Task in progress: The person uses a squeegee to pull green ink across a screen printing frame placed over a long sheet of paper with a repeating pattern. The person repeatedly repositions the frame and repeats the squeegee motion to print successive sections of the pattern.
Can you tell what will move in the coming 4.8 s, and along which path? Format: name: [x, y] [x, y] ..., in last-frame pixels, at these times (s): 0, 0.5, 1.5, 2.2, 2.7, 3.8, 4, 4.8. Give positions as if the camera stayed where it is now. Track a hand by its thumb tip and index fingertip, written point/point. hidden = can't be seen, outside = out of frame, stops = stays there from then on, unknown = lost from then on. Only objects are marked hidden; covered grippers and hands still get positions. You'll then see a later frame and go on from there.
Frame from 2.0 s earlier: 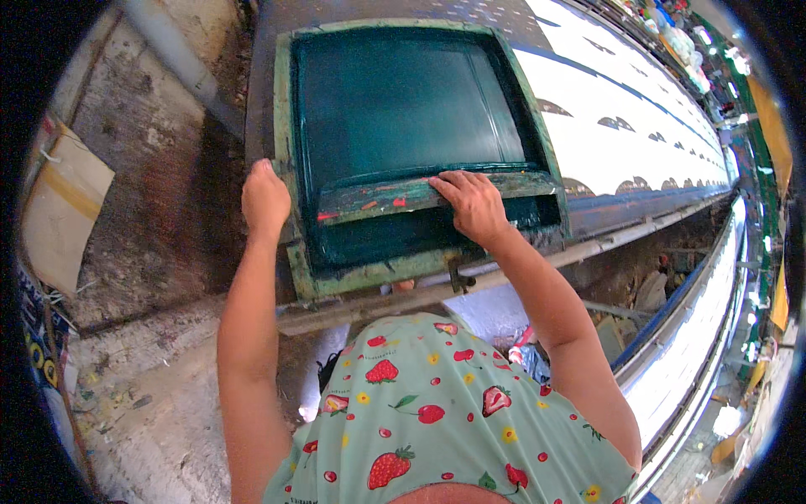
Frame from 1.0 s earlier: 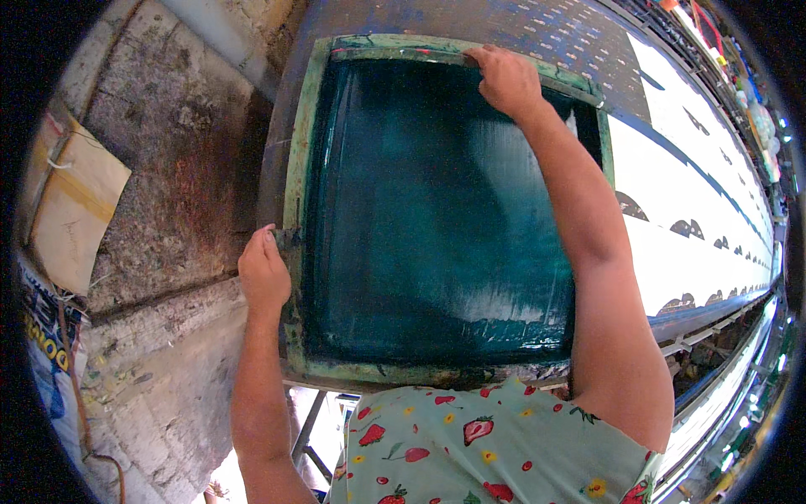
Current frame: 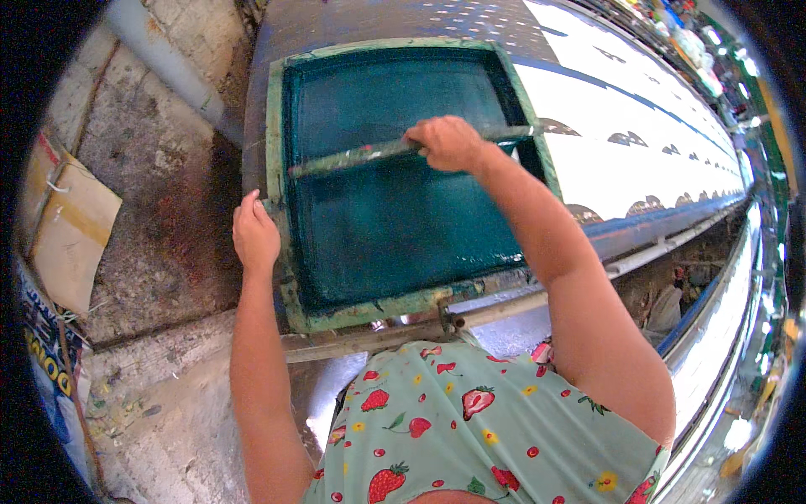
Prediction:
green screen printing frame: [403, 174] [413, 172] [431, 165] [447, 155] [579, 149] [655, 161] [654, 162] [631, 163]
paint-stained wooden squeegee: [413, 147] [440, 266] [439, 281] [453, 278] [580, 242] [661, 230] stops
left hand: [256, 200]/[256, 191] [262, 190]/[263, 183] [228, 205]/[224, 219] [214, 194]/[214, 217] [309, 117]/[287, 124] [591, 152]/[580, 164] [592, 157]/[585, 169] [596, 157]/[589, 169]
right hand: [425, 150]/[411, 144] [446, 272]/[433, 256] [558, 203]/[554, 181] [614, 191]/[581, 166] [677, 180]/[656, 159] [690, 189]/[679, 178] [690, 191]/[678, 180] [668, 238]/[667, 226]

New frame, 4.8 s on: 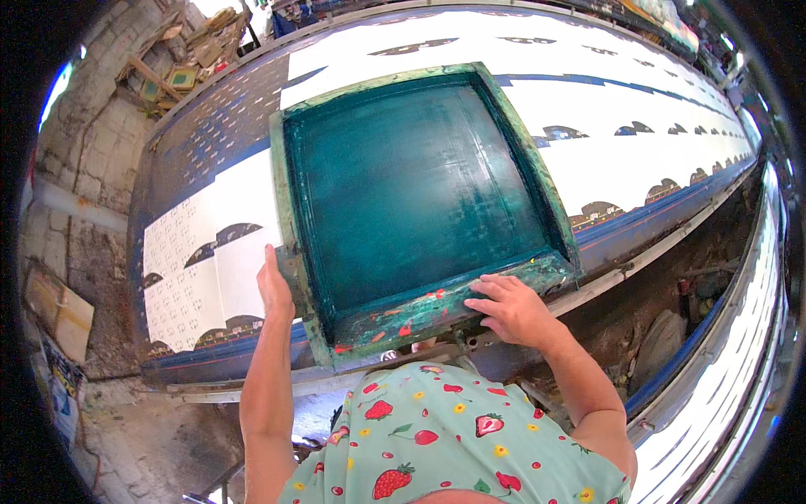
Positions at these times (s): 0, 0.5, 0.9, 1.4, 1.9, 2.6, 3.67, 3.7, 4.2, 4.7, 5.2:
green screen printing frame: [416, 202] [406, 212] [403, 218] [403, 212] [403, 205] [408, 207] [419, 206] [422, 203] [410, 205] [431, 196] [456, 183]
paint-stained wooden squeegee: [456, 305] [447, 284] [444, 298] [405, 174] [381, 100] [390, 114] [449, 308] [452, 307] [429, 313] [456, 310] [470, 302]
left hand: [268, 246]/[292, 255] [282, 242]/[298, 262] [293, 238]/[295, 247] [282, 248]/[292, 262] [273, 259]/[282, 275] [273, 261]/[280, 272] [277, 245]/[280, 246] [276, 244]/[280, 245] [257, 258]/[255, 267] [261, 257]/[266, 276] [256, 250]/[268, 271]
right hand: [489, 317]/[474, 300] [469, 283]/[450, 275] [470, 298]/[445, 284] [420, 174]/[401, 167] [395, 102]/[379, 97] [399, 117]/[385, 108] [450, 324]/[444, 298] [451, 326]/[445, 299] [546, 227]/[545, 199] [572, 203]/[561, 192] [600, 183]/[568, 168]

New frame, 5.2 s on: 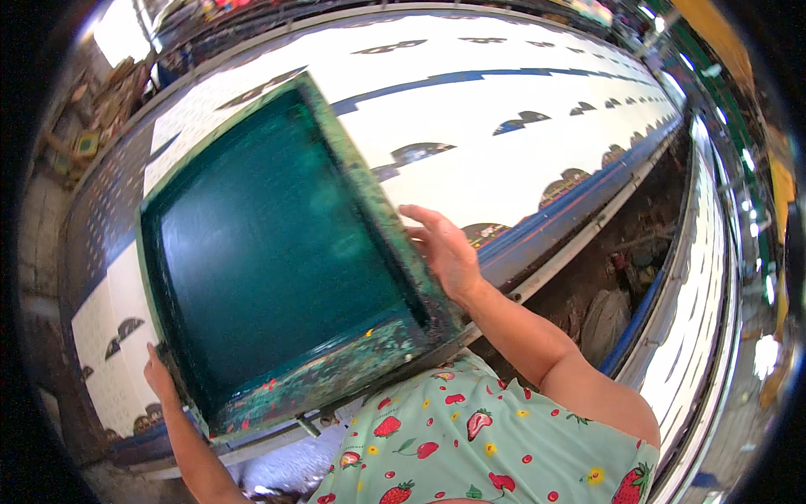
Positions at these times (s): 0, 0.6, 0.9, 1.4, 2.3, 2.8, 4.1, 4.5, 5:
green screen printing frame: [287, 252] [437, 178] [504, 148] [545, 133] [548, 137] [527, 148] [526, 152] [520, 147] [518, 147]
paint-stained wooden squeegee: [325, 375] [471, 270] [536, 230] [582, 204] [583, 203] [578, 198] [506, 105] [479, 78] [482, 76]
left hand: [147, 342]/[165, 357] [185, 258]/[220, 267] [302, 200]/[332, 217] [429, 175]/[446, 188] [450, 173]/[461, 185] [454, 170]/[457, 190] [461, 176]/[441, 187] [460, 183]/[444, 194] [464, 182]/[451, 196]
right hand: [443, 222]/[407, 207] [560, 138]/[530, 129] [579, 130]/[560, 125] [606, 134]/[590, 131] [599, 154]/[595, 140] [592, 199]/[583, 192] [511, 109]/[501, 101] [489, 81]/[476, 75] [491, 77]/[480, 71]

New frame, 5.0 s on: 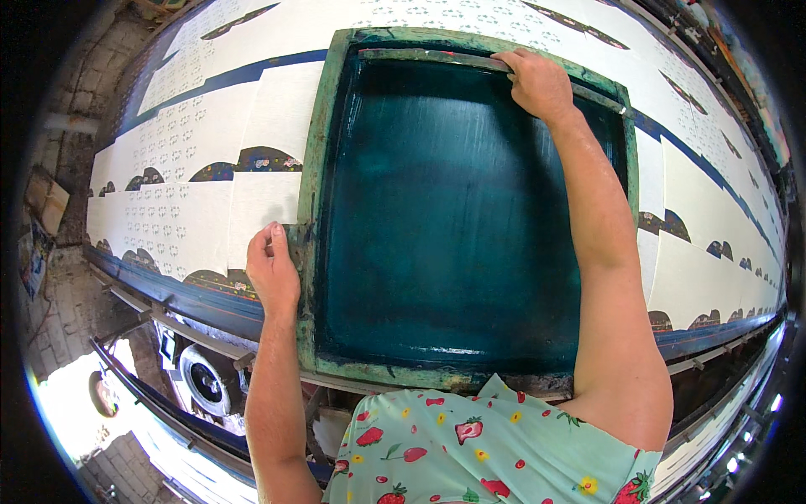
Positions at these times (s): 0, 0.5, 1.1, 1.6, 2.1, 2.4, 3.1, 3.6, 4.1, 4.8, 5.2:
green screen printing frame: [469, 208] [466, 218] [472, 235] [485, 202] [460, 189] [503, 218] [525, 223] [659, 267] [718, 269] [727, 274] [723, 274]
paint-stained wooden squeegee: [497, 67] [498, 102] [469, 306] [467, 356] [434, 305] [465, 349] [479, 356] [611, 356] [688, 343] [705, 346] [701, 344]
left hand: [274, 225]/[275, 227] [280, 214]/[283, 220] [291, 198]/[295, 198] [283, 196]/[291, 195] [257, 204]/[257, 212] [255, 210]/[254, 217] [258, 194]/[268, 218] [371, 179]/[407, 218] [644, 230]/[628, 236] [681, 270]/[672, 270] [675, 265]/[664, 266]
right hand: [516, 74]/[498, 58] [514, 111]/[497, 95] [492, 317]/[476, 298] [448, 372]/[458, 343] [596, 326]/[612, 304] [608, 301]/[623, 272] [664, 318]/[646, 278] [729, 304]/[721, 275] [747, 291]/[740, 276] [748, 304]/[741, 289] [739, 304]/[739, 290]

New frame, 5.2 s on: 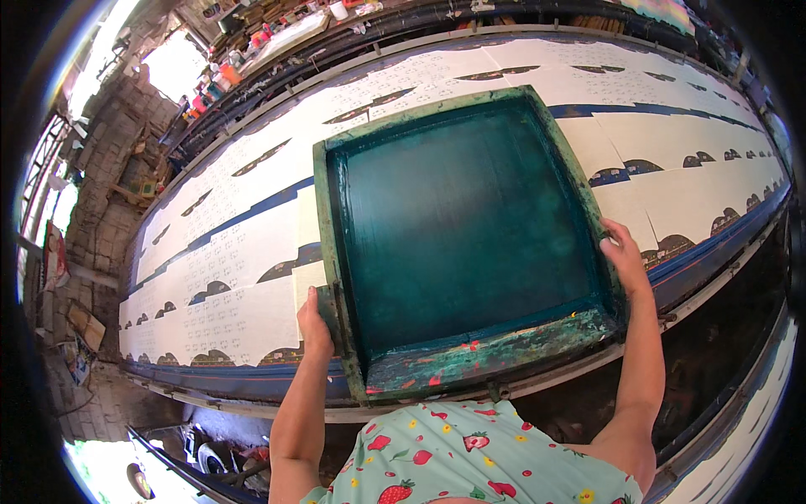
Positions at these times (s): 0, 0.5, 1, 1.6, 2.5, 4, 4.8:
green screen printing frame: [466, 239] [466, 249] [457, 264] [454, 264] [450, 248] [470, 245] [487, 245]
paint-stained wooden squeegee: [489, 355] [483, 357] [480, 347] [461, 265] [428, 136] [484, 350] [495, 352]
left hand: [310, 288]/[330, 292] [322, 283]/[341, 300] [333, 273]/[337, 275] [328, 281]/[334, 281] [319, 299]/[321, 302] [321, 270]/[323, 279] [303, 283]/[306, 304]
right hand: [604, 243]/[602, 222] [518, 367]/[506, 352] [507, 347]/[490, 337] [481, 266]/[461, 254] [447, 135]/[430, 129] [477, 370]/[475, 339] [610, 259]/[602, 231]

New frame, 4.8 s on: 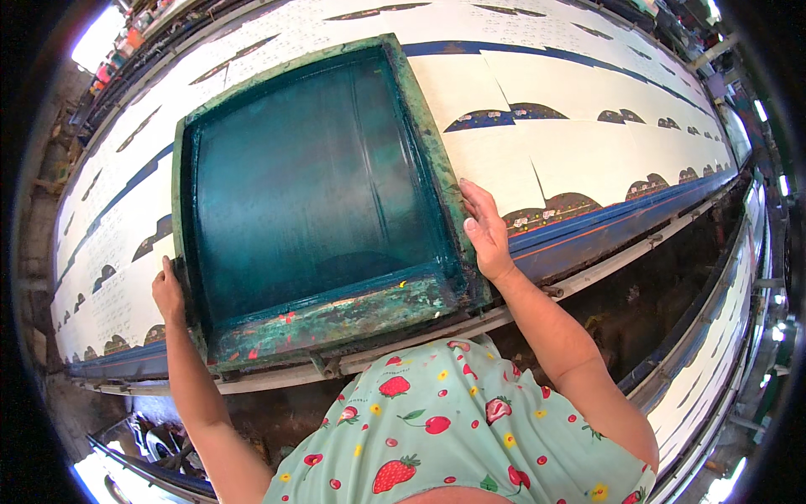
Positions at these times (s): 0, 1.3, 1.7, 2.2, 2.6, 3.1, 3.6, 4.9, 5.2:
green screen printing frame: [321, 202] [528, 125] [614, 135] [631, 134] [631, 135] [593, 149] [607, 151] [587, 151] [585, 148]
paint-stained wooden squeegee: [334, 321] [543, 255] [634, 222] [655, 220] [654, 218] [649, 222] [642, 206] [561, 67] [556, 57]
left hand: [165, 256]/[175, 274] [197, 169]/[239, 193] [435, 114]/[454, 146] [519, 144]/[522, 165] [526, 146]/[526, 160] [518, 147]/[511, 175] [536, 138]/[506, 152] [522, 173]/[500, 173] [525, 173]/[508, 177]
right hand: [467, 218]/[464, 183] [662, 130]/[626, 111] [670, 147]/[654, 138] [685, 161]/[669, 152] [683, 163]/[670, 154] [663, 233]/[660, 220] [658, 206]/[648, 199] [569, 73]/[558, 66] [568, 61]/[555, 52]

